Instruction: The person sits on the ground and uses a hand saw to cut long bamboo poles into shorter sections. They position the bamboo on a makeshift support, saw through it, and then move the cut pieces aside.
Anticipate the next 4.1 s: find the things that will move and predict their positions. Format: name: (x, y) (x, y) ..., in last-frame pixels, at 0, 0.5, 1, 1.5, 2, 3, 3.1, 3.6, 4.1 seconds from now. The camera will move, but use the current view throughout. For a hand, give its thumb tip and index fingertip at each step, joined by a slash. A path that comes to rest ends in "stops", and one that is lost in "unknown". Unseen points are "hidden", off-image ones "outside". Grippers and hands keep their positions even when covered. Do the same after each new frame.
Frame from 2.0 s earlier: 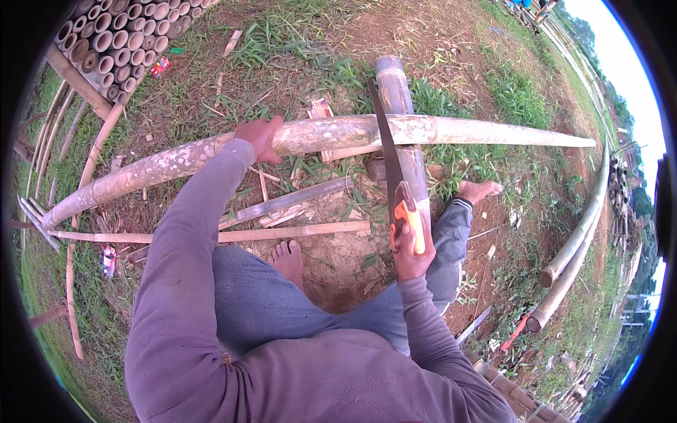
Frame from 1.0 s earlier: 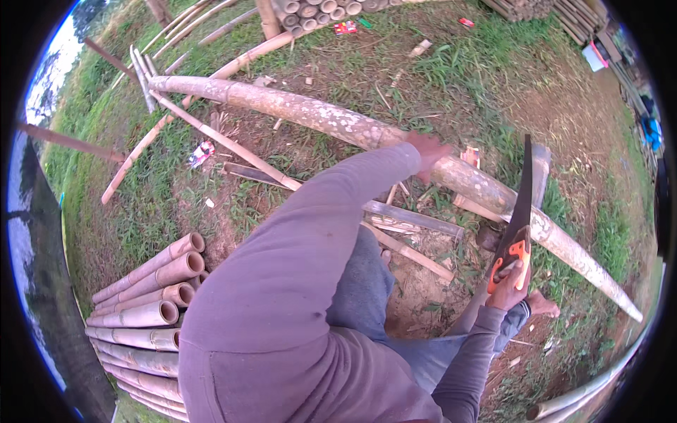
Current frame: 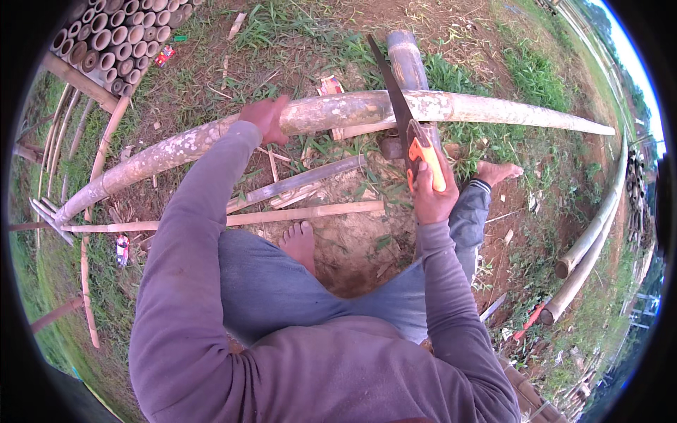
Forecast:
hand saw with orange handle: (405, 122) (399, 106) (399, 104) (399, 102) (401, 113) (410, 185) (400, 121) (401, 129) (398, 114)
right hand: (425, 170)/(432, 155) (418, 157)/(427, 142) (414, 144)/(422, 130) (414, 153)/(425, 139) (418, 175)/(428, 160) (421, 237)/(433, 217) (416, 183)/(425, 168) (420, 193)/(426, 177) (414, 170)/(425, 153)

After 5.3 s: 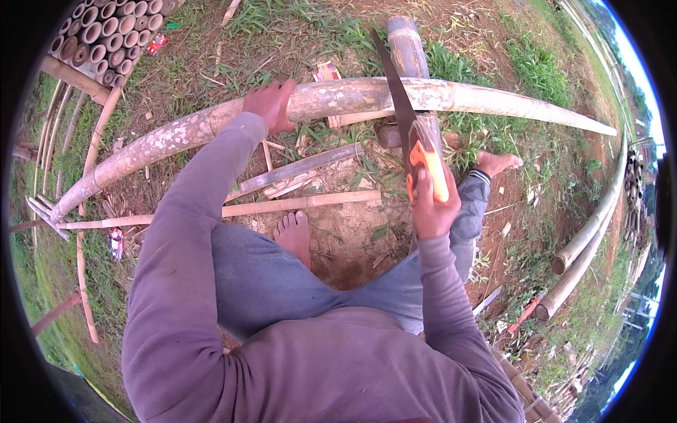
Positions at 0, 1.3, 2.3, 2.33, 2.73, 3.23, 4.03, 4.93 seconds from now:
hand saw with orange handle: (406, 122) (416, 161) (422, 182) (420, 175) (413, 155) (408, 139) (404, 109) (412, 173)
right hand: (421, 172)/(430, 158) (432, 211)/(441, 193) (433, 225)/(444, 204) (432, 216)/(442, 197) (432, 210)/(443, 191) (428, 197)/(436, 179) (422, 152)/(427, 140) (426, 226)/(437, 206)

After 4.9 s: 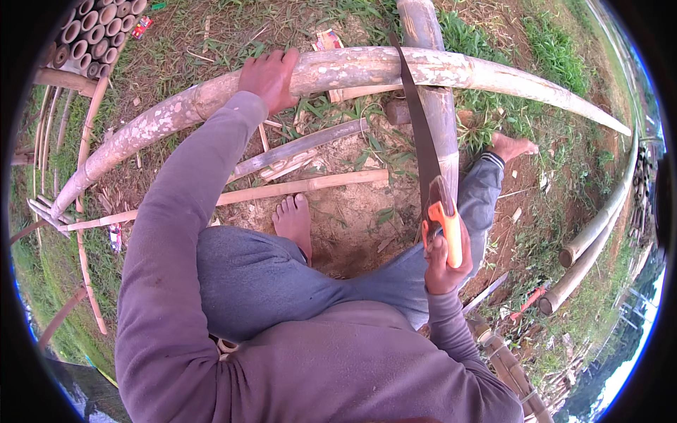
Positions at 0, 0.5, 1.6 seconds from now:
hand saw with orange handle: (427, 159) (416, 73) (421, 99)
long white-speckled bamboo pole: (341, 69) (362, 64) (347, 71)
right hand: (439, 221)/(453, 198) (406, 115)/(424, 102) (433, 161)/(436, 159)

